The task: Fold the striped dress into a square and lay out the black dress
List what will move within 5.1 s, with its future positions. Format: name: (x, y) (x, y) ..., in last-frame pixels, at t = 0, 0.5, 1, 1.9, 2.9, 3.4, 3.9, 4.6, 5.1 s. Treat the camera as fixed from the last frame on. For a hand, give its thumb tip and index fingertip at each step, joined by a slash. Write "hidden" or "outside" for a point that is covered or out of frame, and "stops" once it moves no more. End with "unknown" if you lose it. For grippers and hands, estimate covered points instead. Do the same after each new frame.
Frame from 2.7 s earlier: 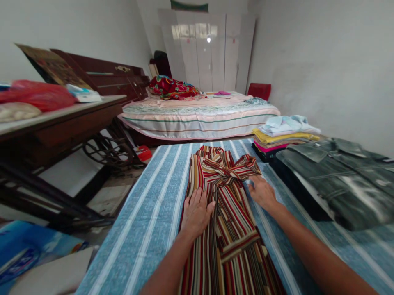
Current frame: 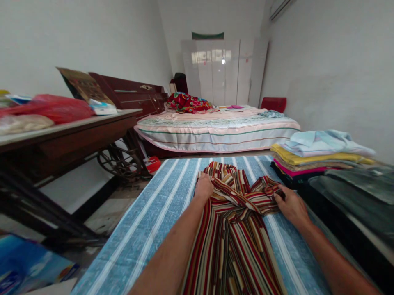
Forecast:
striped dress: (233, 238) (233, 238) (230, 233) (233, 242) (233, 261) (237, 264) stops
left hand: (211, 182)/(214, 180) (209, 182)/(212, 177) (212, 180)/(215, 180) (212, 175)/(214, 173) (231, 214)/(228, 213) (221, 222)/(226, 223) (227, 226)/(227, 226) (222, 224)/(227, 226) (219, 227)/(227, 228)
right hand: (277, 194)/(276, 187) (282, 203)/(271, 193) (275, 192)/(274, 195) (332, 168)/(324, 164) (303, 200)/(297, 192) (311, 191)/(314, 184) unknown

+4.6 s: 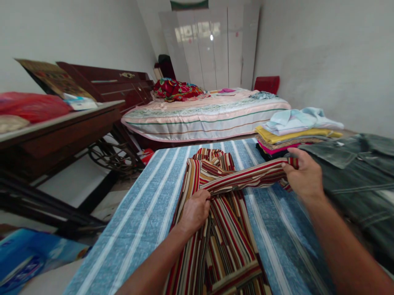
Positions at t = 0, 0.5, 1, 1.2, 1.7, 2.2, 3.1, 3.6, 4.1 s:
left hand: (206, 202)/(210, 203) (203, 205)/(210, 204) (210, 201)/(212, 204) (208, 202)/(212, 204) (208, 207)/(211, 208) (214, 198)/(210, 203) (212, 171)/(214, 171) stops

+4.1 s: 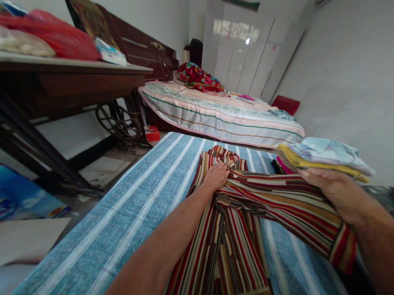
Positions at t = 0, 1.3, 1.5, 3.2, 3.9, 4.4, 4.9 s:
left hand: (229, 172)/(227, 171) (227, 198)/(228, 191) (225, 206)/(226, 204) (213, 211)/(214, 216) (221, 207)/(221, 197) (232, 184)/(231, 180) (237, 180)/(233, 175)
right hand: (299, 174)/(300, 180) (302, 176)/(298, 172) (301, 176)/(297, 174) (299, 180)/(295, 184) (295, 208)/(295, 207) (297, 224)/(315, 215) (306, 232)/(310, 224)

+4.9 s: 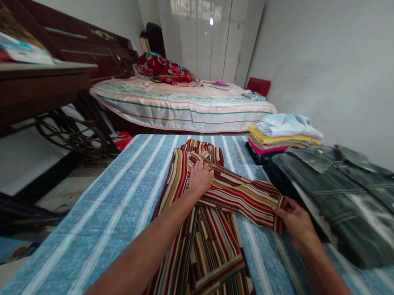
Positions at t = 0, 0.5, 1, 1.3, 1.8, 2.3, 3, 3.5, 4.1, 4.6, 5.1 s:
striped dress: (201, 221) (202, 223) (202, 224) (204, 224) (204, 223) (204, 224) (200, 225) (199, 217) (201, 226) (198, 232) (200, 231)
right hand: (272, 203)/(277, 195) (281, 211)/(286, 199) (292, 208)/(300, 202) (274, 217)/(283, 199) (278, 218)/(287, 205) (269, 203)/(272, 207) (271, 194)/(278, 182) (183, 249)/(167, 220) (176, 269)/(174, 262) (223, 207)/(218, 196) (227, 210)/(221, 208)

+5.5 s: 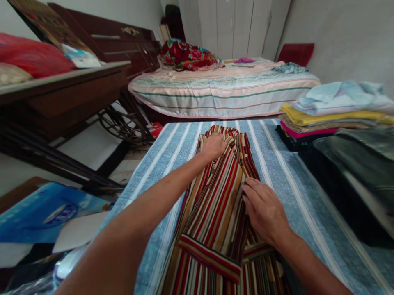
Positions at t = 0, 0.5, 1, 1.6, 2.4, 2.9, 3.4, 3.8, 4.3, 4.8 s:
striped dress: (223, 213) (224, 240) (222, 269) (224, 283) outside outside outside outside outside outside
left hand: (225, 144)/(225, 143) (233, 198)/(231, 180) (229, 231)/(223, 204) (226, 244)/(222, 216) outside outside outside outside outside unknown
right hand: (247, 199)/(241, 188) (233, 216)/(239, 190) (232, 236)/(238, 205) (229, 284)/(230, 235) outside outside outside outside outside outside

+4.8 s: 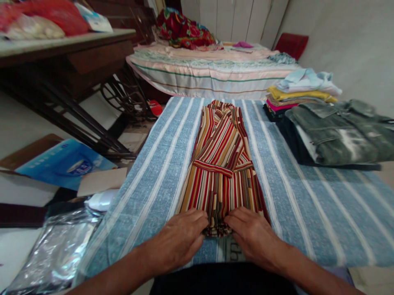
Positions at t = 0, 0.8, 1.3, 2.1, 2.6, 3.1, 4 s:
striped dress: (222, 166) (220, 150) (220, 145) (220, 144) (220, 146) (219, 147) (217, 133)
right hand: (236, 230)/(227, 229) (226, 186)/(234, 185) (222, 163)/(226, 164) (218, 180)/(213, 168) (212, 188)/(211, 168) (238, 189)/(223, 175) (237, 161)/(227, 165)

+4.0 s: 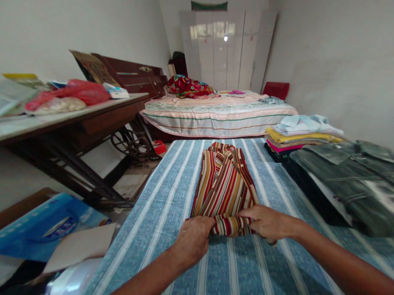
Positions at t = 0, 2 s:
striped dress: (225, 188) (230, 217)
right hand: (253, 228)/(241, 234) (248, 205)/(240, 211)

